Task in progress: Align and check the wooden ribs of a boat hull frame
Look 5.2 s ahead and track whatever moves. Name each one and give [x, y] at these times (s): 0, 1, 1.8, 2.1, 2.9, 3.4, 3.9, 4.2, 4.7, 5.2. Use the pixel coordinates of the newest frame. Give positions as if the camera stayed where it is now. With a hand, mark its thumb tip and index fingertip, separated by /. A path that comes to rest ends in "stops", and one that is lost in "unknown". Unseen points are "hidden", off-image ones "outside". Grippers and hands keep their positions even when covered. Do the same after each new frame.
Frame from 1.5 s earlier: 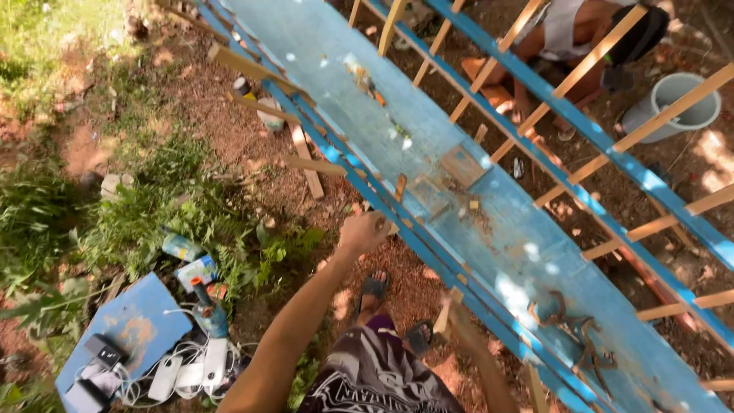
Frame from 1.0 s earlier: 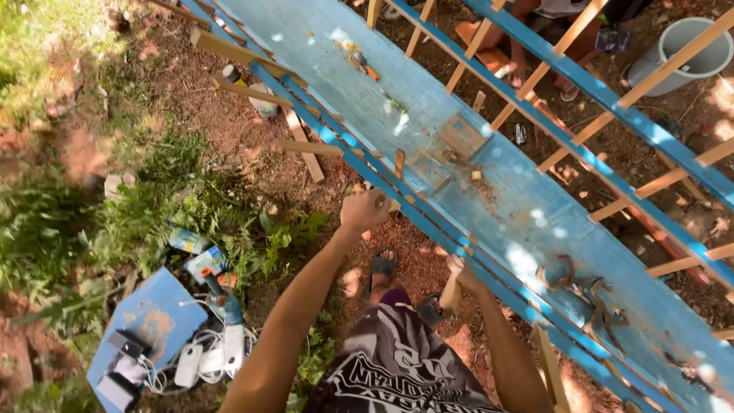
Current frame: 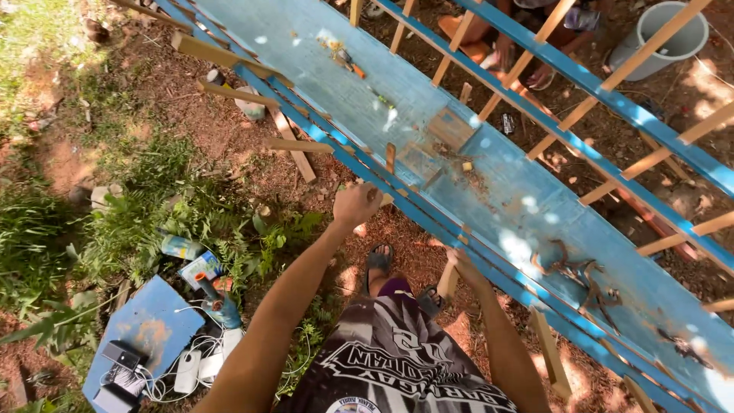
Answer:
right hand: [455, 256]/[450, 244] [448, 254]/[445, 243] [449, 276]/[434, 264] [463, 250]/[449, 238] [433, 286]/[436, 263] [446, 257]/[463, 248] [450, 259]/[443, 258] [450, 256]/[447, 268] [446, 263]/[442, 267] [437, 284]/[435, 264]

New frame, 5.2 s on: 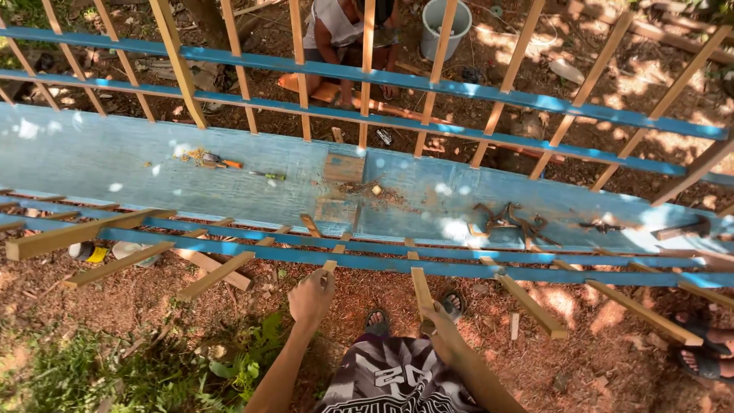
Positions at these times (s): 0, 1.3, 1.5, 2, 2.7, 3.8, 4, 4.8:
right hand: [430, 323]/[416, 306] [426, 299]/[424, 304] [416, 272]/[417, 280] [417, 282]/[418, 291] [420, 273]/[418, 285] [424, 295]/[432, 299] [414, 268]/[428, 280] [434, 307]/[424, 296]

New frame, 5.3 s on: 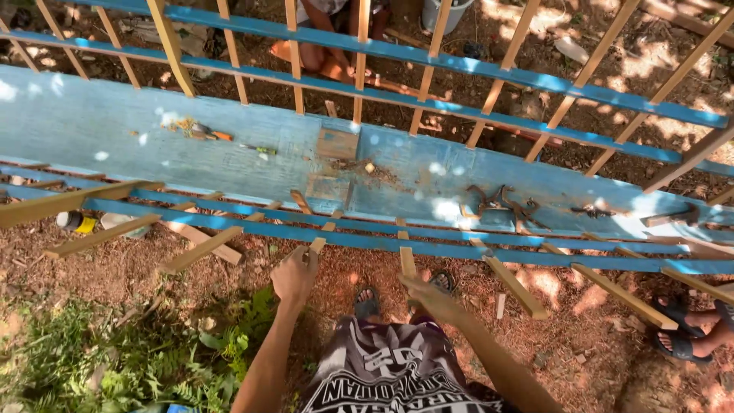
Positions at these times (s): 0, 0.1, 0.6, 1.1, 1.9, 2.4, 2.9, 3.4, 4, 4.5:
right hand: [405, 282]/[396, 271] [403, 280]/[403, 267] [409, 279]/[397, 272] [398, 282]/[390, 275] [397, 261]/[388, 257] [398, 264]/[388, 257] [393, 265]/[394, 252] [402, 267]/[396, 264] [393, 263]/[389, 257] [401, 257]/[401, 254]

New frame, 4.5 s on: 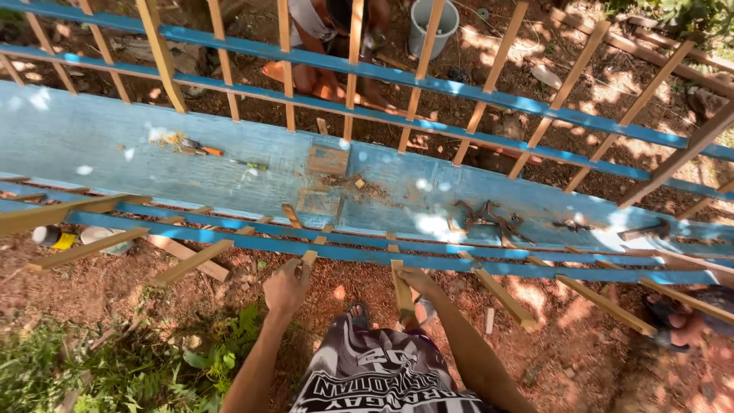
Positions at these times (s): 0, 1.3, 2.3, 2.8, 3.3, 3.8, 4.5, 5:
left hand: [304, 265]/[302, 266] [303, 263]/[301, 265] [304, 266]/[303, 268] [418, 286]/[406, 276] [416, 278]/[414, 280] [408, 285]/[405, 281] [412, 280]/[411, 279] [412, 281]/[415, 282]
right hand: [393, 272]/[393, 269] [393, 296]/[406, 278] [399, 277]/[400, 274] [540, 312]/[535, 295] [514, 294]/[495, 275] [531, 268]/[516, 285] [537, 268]/[516, 274] [518, 277]/[507, 281]

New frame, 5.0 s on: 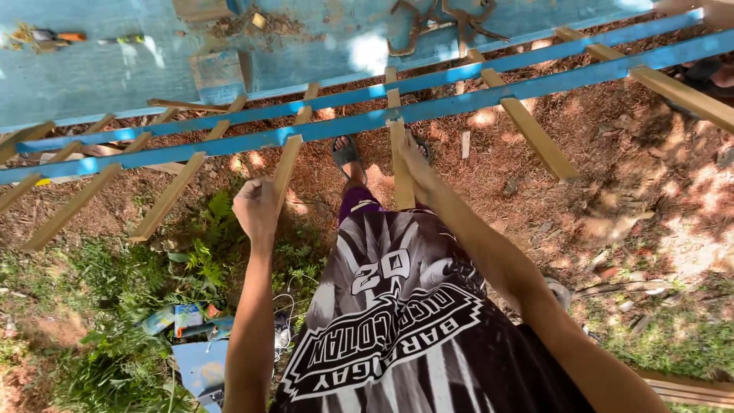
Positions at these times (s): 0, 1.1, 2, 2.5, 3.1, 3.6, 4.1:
left hand: [270, 185]/[275, 184] [267, 183]/[272, 181] [261, 187]/[266, 186] [260, 187]/[265, 185] [255, 189]/[264, 187] [254, 186]/[266, 192] [297, 186]/[293, 191]
right hand: [404, 141]/[410, 139] [377, 152]/[387, 151] [391, 157]/[395, 149] [379, 135]/[390, 120] [382, 159]/[392, 141] [385, 195]/[383, 189] [399, 233]/[387, 199]

